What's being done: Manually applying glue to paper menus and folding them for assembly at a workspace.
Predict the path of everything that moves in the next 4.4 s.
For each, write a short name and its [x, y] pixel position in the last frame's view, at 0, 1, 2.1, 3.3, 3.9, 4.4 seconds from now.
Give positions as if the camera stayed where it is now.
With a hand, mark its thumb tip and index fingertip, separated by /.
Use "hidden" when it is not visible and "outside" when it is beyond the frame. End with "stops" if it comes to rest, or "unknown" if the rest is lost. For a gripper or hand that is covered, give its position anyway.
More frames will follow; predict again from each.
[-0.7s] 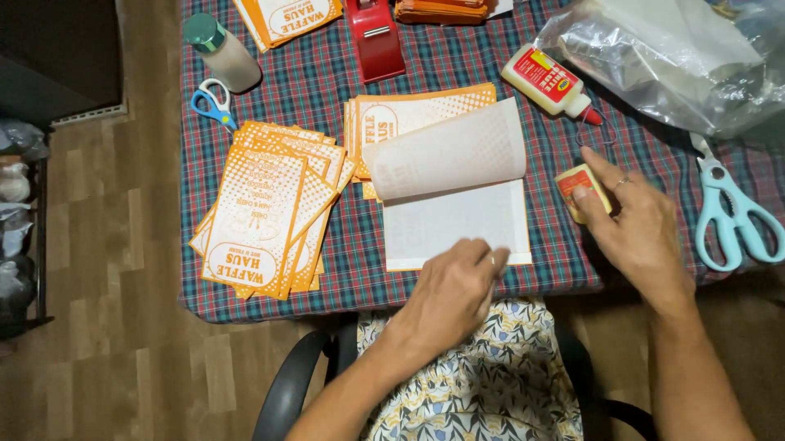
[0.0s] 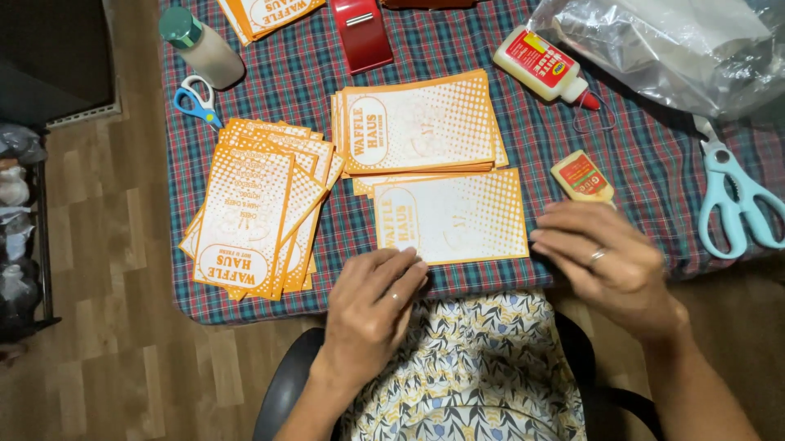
orange and white folded paper menu: [451, 218] [451, 215] [462, 221] [433, 271] [274, 205] [274, 205]
orange and white folded paper menu: [417, 124] [417, 124] [417, 124] [417, 133] [431, 203] [437, 210]
left hand: [416, 281]/[421, 265] [428, 276]/[421, 247] [455, 242]/[454, 217] [357, 306]/[379, 289] [440, 263]/[430, 238] [445, 246]/[431, 253]
right hand: [535, 254]/[533, 236] [514, 254]/[505, 183] [520, 222]/[513, 200] [499, 170]/[462, 159] [523, 237]/[482, 229] [576, 234]/[554, 225]

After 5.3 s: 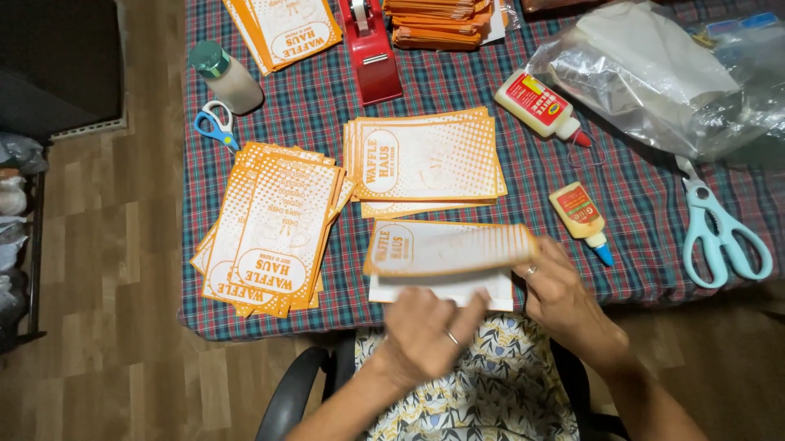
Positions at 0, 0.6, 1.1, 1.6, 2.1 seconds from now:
small yellow glue bottle with blue tip: [579, 216] [576, 211] [560, 216] [553, 204] [558, 258]
orange and white folded paper menu: [446, 260] [441, 252] [440, 232] [443, 234] [440, 220]
left hand: [483, 303]/[483, 293] [490, 264]/[478, 240] [488, 263]/[484, 212] [496, 286]/[485, 212] [496, 288]/[486, 214]
right hand: [530, 269]/[498, 253] [560, 228]/[591, 182] [547, 230]/[569, 193] [542, 207]/[567, 194] [551, 266]/[563, 243]

